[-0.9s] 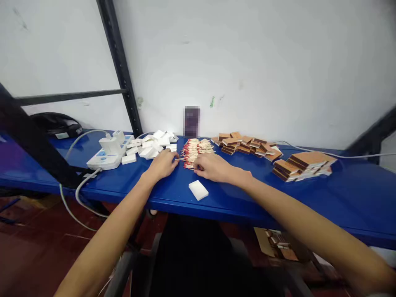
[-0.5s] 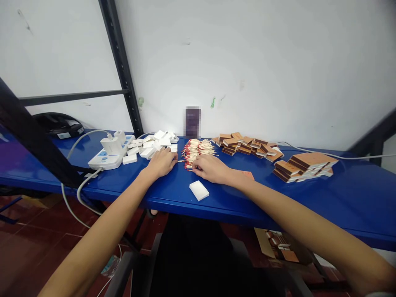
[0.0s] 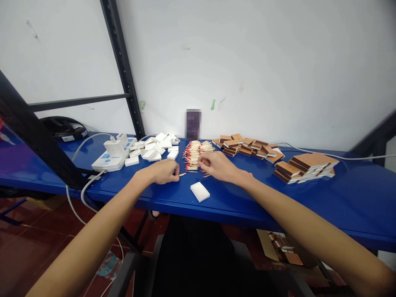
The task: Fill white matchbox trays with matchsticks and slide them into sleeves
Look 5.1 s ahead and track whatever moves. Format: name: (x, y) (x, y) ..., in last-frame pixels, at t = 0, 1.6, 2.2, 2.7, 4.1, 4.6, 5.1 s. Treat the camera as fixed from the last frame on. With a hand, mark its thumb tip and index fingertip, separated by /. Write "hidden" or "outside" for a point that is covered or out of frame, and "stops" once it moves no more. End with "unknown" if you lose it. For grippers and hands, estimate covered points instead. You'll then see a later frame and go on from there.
red-tipped matchstick: (182, 175) (187, 176) (191, 174) stops
left hand: (177, 178)/(176, 179) (188, 176)/(190, 178) (180, 154)/(183, 152) (186, 154)/(190, 158) stops
right hand: (200, 163)/(200, 167) (197, 160)/(193, 159) (194, 164)/(190, 163) (194, 163)/(195, 164) (194, 164)/(193, 167) stops

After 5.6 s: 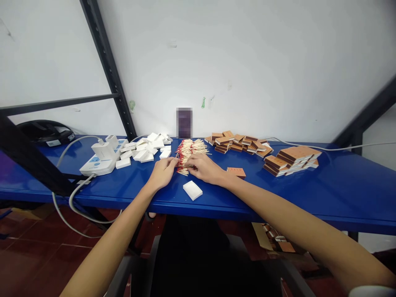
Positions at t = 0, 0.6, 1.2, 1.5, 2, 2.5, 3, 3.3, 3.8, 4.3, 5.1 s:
right hand: (188, 168)/(184, 170) (194, 161)/(187, 160) (197, 161)/(191, 161) (195, 163)/(195, 166) (193, 165)/(194, 167) (208, 168)/(204, 168) (200, 174)/(196, 173) (201, 174)/(196, 174) (204, 173)/(204, 175) (203, 173)/(202, 176) (202, 174)/(205, 178)

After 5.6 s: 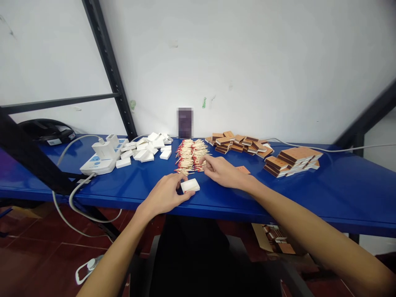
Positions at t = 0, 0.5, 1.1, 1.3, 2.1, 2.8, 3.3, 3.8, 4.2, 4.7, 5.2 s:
right hand: (203, 170)/(200, 171) (206, 170)/(207, 173) (206, 173)/(208, 175) (197, 178)/(199, 180) (205, 171)/(205, 173) (201, 169)/(203, 172) (204, 168)/(204, 170) (203, 171)/(202, 172) (203, 173)/(198, 174) (202, 172)/(204, 175) (200, 166)/(201, 170)

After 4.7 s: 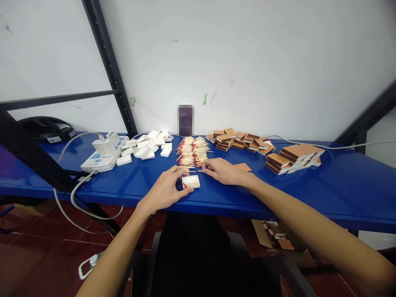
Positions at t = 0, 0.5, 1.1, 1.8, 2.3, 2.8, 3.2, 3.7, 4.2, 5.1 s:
right hand: (202, 169)/(205, 172) (200, 163)/(201, 167) (207, 165)/(207, 168) (207, 165)/(208, 168) (208, 166)/(210, 170) (203, 166)/(205, 169) (206, 170)/(205, 172) (206, 171)/(207, 172) (192, 184)/(195, 183) (197, 175)/(203, 176)

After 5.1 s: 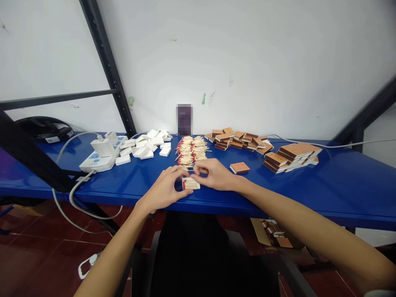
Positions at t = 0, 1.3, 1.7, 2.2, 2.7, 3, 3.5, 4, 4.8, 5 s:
right hand: (195, 174)/(202, 175) (205, 169)/(206, 171) (198, 172)/(201, 175) (192, 183)/(194, 184) (207, 163)/(207, 165) (205, 162)/(206, 165) (205, 165)/(207, 168) (201, 166)/(201, 165) (212, 163)/(210, 164) (211, 164)/(211, 165)

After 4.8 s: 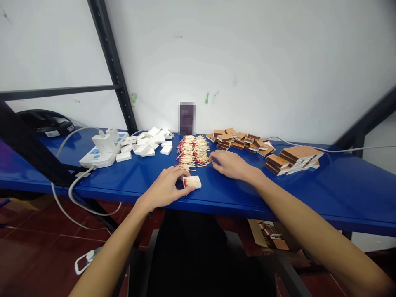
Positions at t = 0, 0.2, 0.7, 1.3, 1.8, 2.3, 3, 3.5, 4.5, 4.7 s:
right hand: (214, 163)/(212, 164) (212, 164)/(212, 165) (212, 163)/(212, 163) (203, 168)/(205, 171) (207, 164)/(206, 166) (204, 166)/(200, 166) (203, 167)/(204, 170) (200, 165)/(201, 169) (197, 170)/(195, 171) (196, 171)/(194, 171)

